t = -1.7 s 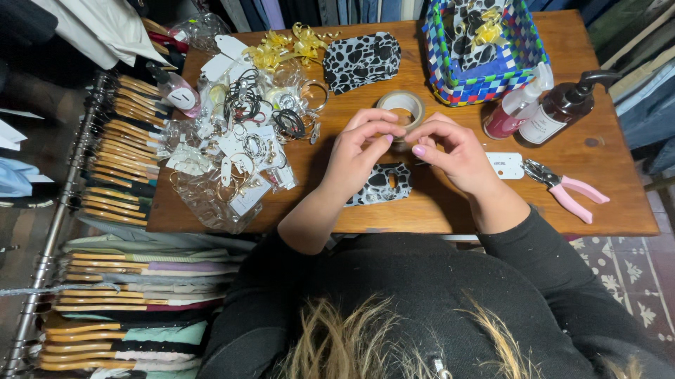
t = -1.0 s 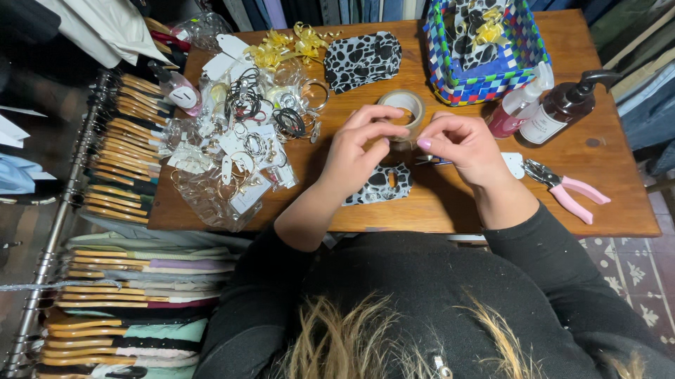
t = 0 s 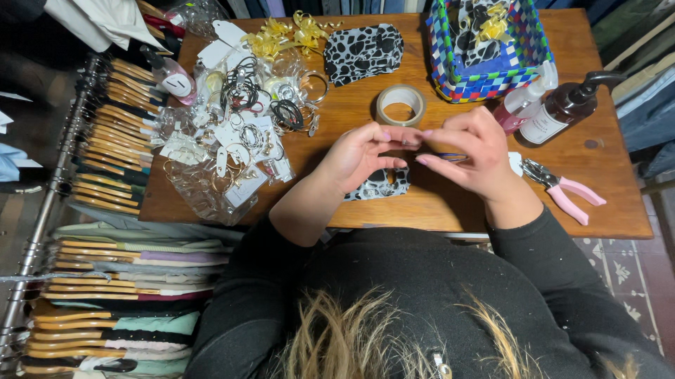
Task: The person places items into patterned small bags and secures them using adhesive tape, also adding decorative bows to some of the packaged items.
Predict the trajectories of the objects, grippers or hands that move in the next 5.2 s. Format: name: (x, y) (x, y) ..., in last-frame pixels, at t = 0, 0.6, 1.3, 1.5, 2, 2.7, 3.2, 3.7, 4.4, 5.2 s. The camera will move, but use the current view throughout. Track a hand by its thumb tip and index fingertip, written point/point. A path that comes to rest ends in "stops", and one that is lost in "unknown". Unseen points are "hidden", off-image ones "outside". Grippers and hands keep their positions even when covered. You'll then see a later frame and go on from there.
black-and-white patterned small bag: (381, 183) (381, 183) (366, 181) (366, 181) (373, 180) (375, 189) (378, 191) (377, 183) stops
yellow ribbon bow: hidden hidden hidden hidden hidden hidden (315, 45) (353, 87) (382, 155) (366, 178)
small piece of clear tape: (413, 138) (404, 148) (366, 176) (365, 177) hidden hidden hidden hidden hidden hidden
left hand: (388, 137)/(416, 135) (381, 152)/(406, 143) (353, 190)/(351, 154) (353, 192)/(351, 155) (358, 190)/(363, 163) (305, 47)/(307, 32) (312, 41)/(308, 37) (338, 89)/(347, 88) (346, 169)/(353, 163) (357, 204)/(369, 189)
right hand: (419, 156)/(422, 134) (411, 144)/(412, 139) (370, 179)/(373, 176) (369, 178)/(376, 174) (383, 169)/(380, 158) (401, 177)/(402, 178) (406, 176)/(406, 176) (413, 139)/(413, 130) (392, 159)/(390, 157) (401, 164)/(410, 151)

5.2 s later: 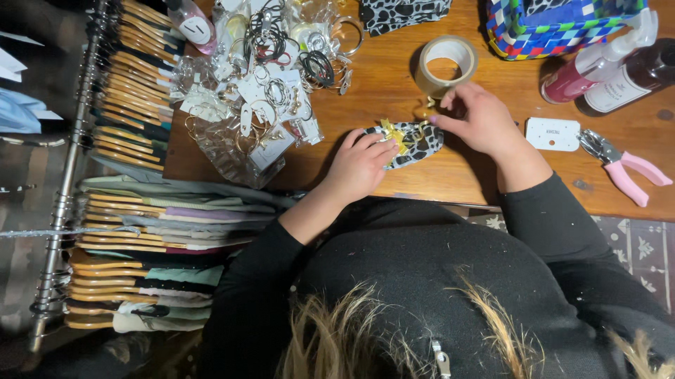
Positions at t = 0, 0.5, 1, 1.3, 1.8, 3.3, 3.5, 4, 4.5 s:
black-and-white patterned small bag: (409, 144) (402, 143) (441, 106) outside outside outside outside outside outside
yellow ribbon bow: (393, 136) (392, 136) (430, 118) (555, 5) outside outside outside outside outside
left hand: (382, 164)/(396, 148) (358, 132)/(374, 115) (422, 144)/(407, 93) (388, 140)/(378, 113) (364, 147)/(362, 131) (361, 150)/(362, 136) stops
right hand: (434, 122)/(446, 107) (430, 143)/(442, 140) (459, 99)/(464, 93) outside outside outside outside outside outside

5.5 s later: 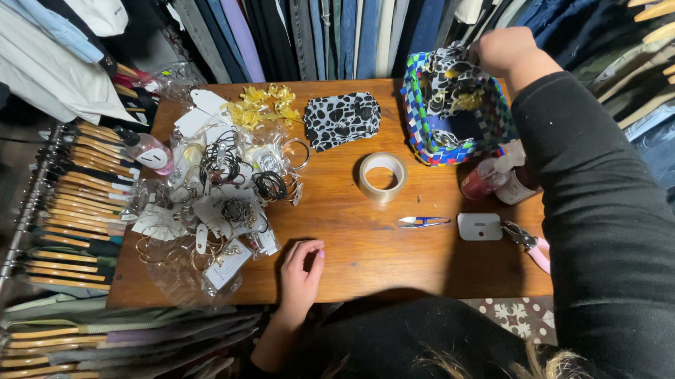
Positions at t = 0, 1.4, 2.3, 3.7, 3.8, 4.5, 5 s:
black-and-white patterned small bag: (447, 89) (437, 99) stops
black-and-white patterned small bag: hidden hidden hidden (341, 121) (341, 121) (318, 161) (328, 210)
left hand: (320, 252)/(322, 246) (322, 250)/(324, 243) (321, 253)/(324, 247) (321, 255)/(324, 251) (322, 257)/(324, 253) (316, 221)/(306, 195) (332, 228)/(324, 213)
right hand: (488, 55)/(477, 56) (470, 112)/(471, 104) (491, 48)/(489, 36) (403, 78)/(404, 62) (373, 99)/(383, 86) (335, 174)/(341, 171) (334, 226)/(329, 225)

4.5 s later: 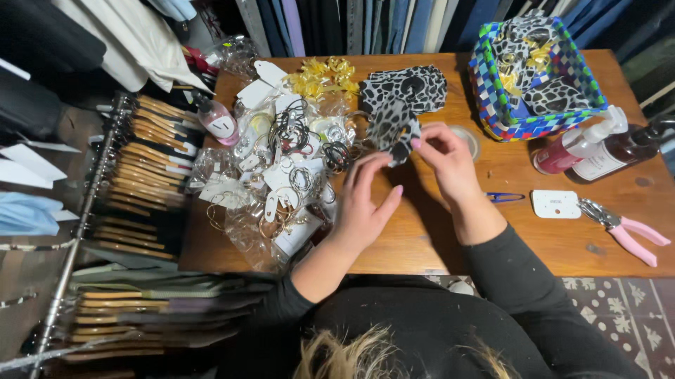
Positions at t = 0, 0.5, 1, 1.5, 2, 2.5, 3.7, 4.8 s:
black-and-white patterned small bag: (392, 128) (402, 179) (363, 200) (255, 190) (339, 167) (383, 154) (401, 155) (412, 178)
small jewelry item on white card: hidden hidden hidden (299, 182) (366, 167) (403, 171) hidden hidden
left hand: (400, 186)/(392, 159) (409, 197)/(400, 182) (343, 188)/(336, 170) (257, 185)/(253, 165) (341, 167)/(340, 161) (394, 165)/(399, 161) (400, 150)/(398, 147) (405, 175)/(398, 166)
right hand: (412, 141)/(417, 139) (409, 196)/(403, 195) (386, 198)/(389, 190) (301, 196)/(299, 173) (364, 186)/(370, 155) (399, 182)/(404, 171) (412, 174)/(410, 166) (419, 154)/(417, 152)

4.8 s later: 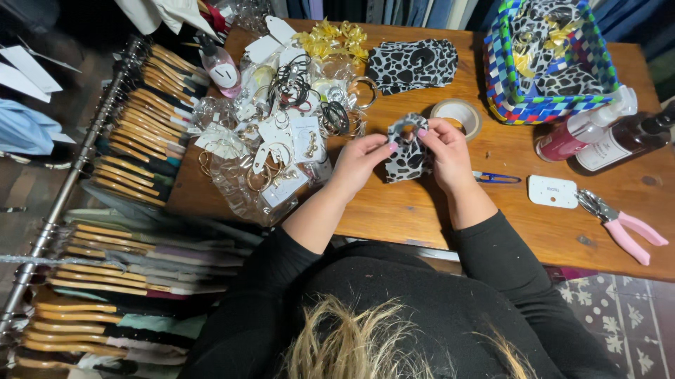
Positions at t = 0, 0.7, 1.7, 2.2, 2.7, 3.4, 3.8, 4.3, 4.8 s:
black-and-white patterned small bag: (407, 149) (403, 165) (402, 168) (382, 164) stops
roll of clear adhesive tape: (455, 120) (455, 120) (450, 127) (457, 139) (479, 161) (510, 173) (498, 185) (517, 189) (513, 193)
left hand: (400, 145)/(395, 138) (397, 154)/(396, 151) (388, 154)/(389, 155) (475, 175)/(451, 104) (478, 148)/(478, 124) (515, 162)/(507, 138) (514, 187)/(503, 169) (523, 193)/(509, 177) (517, 192)/(509, 187)
right hand: (418, 127)/(416, 124) (401, 149)/(403, 141) (464, 117)/(468, 103) (470, 145)/(470, 136) (482, 189)/(481, 162) (509, 194)/(506, 170) (503, 194)/(500, 175) (525, 192)/(517, 185) (520, 193)/(512, 183)

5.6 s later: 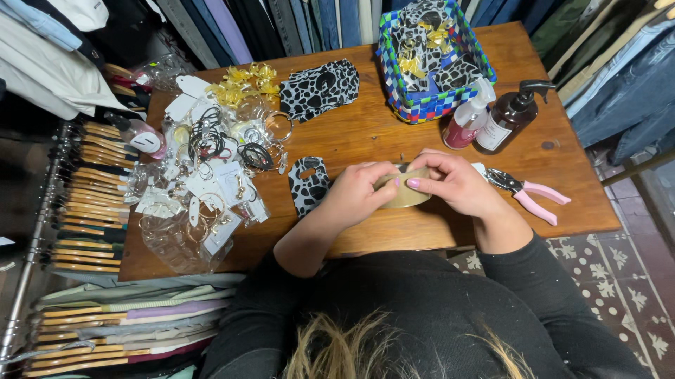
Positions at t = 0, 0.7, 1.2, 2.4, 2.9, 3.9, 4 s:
roll of clear adhesive tape: (404, 186) (403, 188) (401, 189) (399, 183) (393, 163) (400, 144) (400, 143)
left hand: (397, 183)/(400, 180) (390, 181)/(397, 183) (395, 181)/(397, 187) (396, 178)/(399, 178) (385, 162)/(375, 145) (375, 156)/(369, 158) (374, 155)/(369, 156)
right hand: (409, 186)/(405, 179) (407, 188)/(408, 181) (405, 189)/(403, 181) (402, 181)/(403, 174) (398, 171)/(404, 161) (391, 166)/(396, 159) (391, 165)/(397, 158)

